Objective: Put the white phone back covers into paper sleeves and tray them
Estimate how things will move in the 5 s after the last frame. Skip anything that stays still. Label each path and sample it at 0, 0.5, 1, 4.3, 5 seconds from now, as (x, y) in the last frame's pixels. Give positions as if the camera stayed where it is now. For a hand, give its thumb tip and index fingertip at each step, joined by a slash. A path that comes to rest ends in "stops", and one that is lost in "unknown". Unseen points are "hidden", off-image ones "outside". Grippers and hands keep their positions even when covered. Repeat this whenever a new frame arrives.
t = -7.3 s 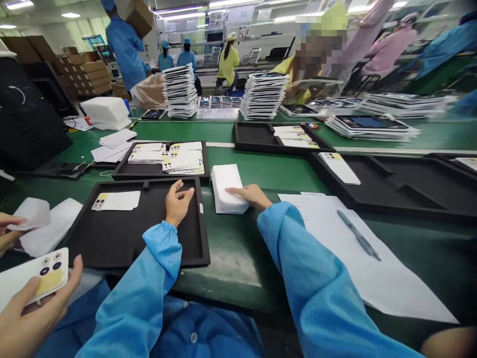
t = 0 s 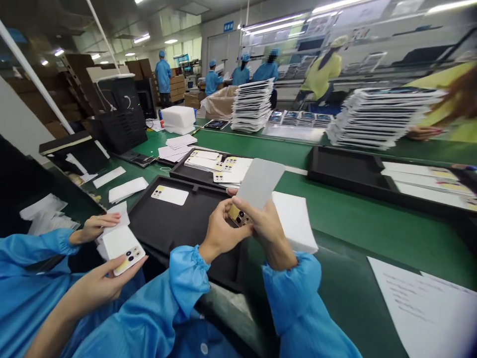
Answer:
white phone back cover: (254, 191) (225, 240) (208, 216) hidden hidden
left hand: (259, 227)/(241, 203) (129, 261)/(142, 254) (164, 205)/(166, 198) (243, 249)/(242, 242) (238, 246)/(240, 240)
right hand: (234, 195)/(234, 190) (216, 244)/(208, 238) (206, 240)/(220, 208) unknown

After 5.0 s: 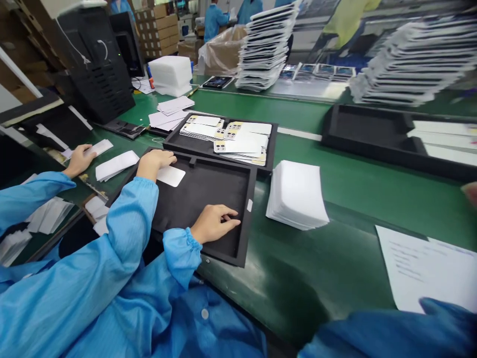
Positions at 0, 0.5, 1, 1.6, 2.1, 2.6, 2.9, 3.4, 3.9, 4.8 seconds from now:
white phone back cover: hidden outside hidden outside (285, 167) (274, 172) (267, 171) (263, 170) (271, 174) (260, 172)
white paper sleeve: hidden hidden hidden (322, 158) (223, 150) (225, 157) (213, 160) (216, 162) (213, 161) (213, 158)
left hand: (237, 222)/(239, 216) (268, 209)/(270, 209) (293, 194)/(286, 197) (298, 172)/(291, 173) (218, 162)/(220, 162) (230, 172)/(228, 176) (222, 169)/(222, 175) (233, 170)/(233, 174) (223, 175)/(223, 176) (225, 171)/(225, 173)

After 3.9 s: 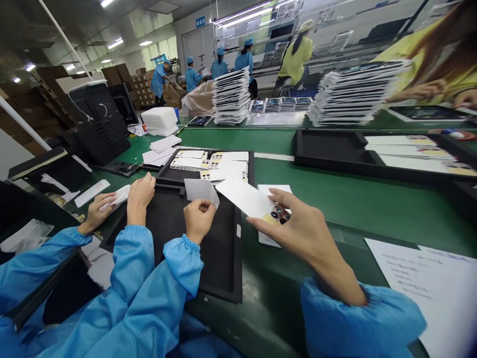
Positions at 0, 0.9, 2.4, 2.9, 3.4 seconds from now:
white phone back cover: (250, 202) (242, 201) (216, 200) (202, 208) (200, 202)
white paper sleeve: (201, 192) (202, 189) (191, 175) (178, 192) (193, 191)
left hand: (212, 204)/(212, 205) (214, 200)/(214, 202) (199, 186)/(197, 189) (120, 195)/(110, 184) (175, 183)/(187, 189)
right hand: (251, 215)/(264, 192) (253, 216)/(255, 196) (224, 219)/(235, 192) (212, 236)/(224, 199) (209, 227)/(221, 199)

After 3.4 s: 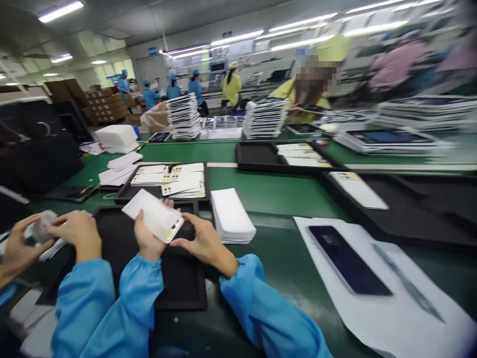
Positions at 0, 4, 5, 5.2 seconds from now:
white paper sleeve: (148, 211) (140, 261) stops
white phone back cover: hidden (187, 165) (181, 198) (186, 199)
left hand: (133, 205)/(147, 208) (190, 169)/(198, 169) (177, 202)/(178, 205) (184, 204)/(184, 205)
right hand: (172, 242)/(180, 213) (243, 196)/(246, 197) (194, 214)/(203, 195) (190, 222)/(198, 195)

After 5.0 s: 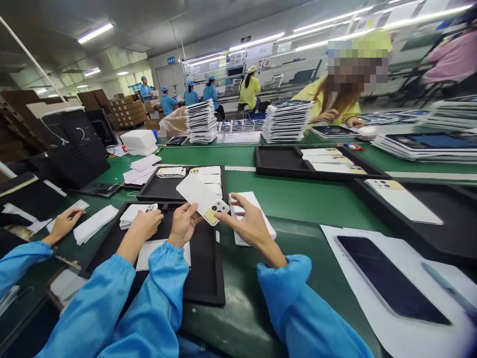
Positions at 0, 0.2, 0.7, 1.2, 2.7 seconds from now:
white phone back cover: (201, 197) (206, 197) (298, 160) (306, 160) (214, 202)
left hand: (197, 200)/(197, 203) (204, 203)/(204, 204) (258, 236)/(255, 229) (250, 226)/(250, 228) (187, 191)/(187, 191)
right hand: (215, 212)/(223, 195) (209, 220)/(218, 194) (284, 188)/(323, 163) (291, 189)/(334, 164) (221, 218)/(224, 195)

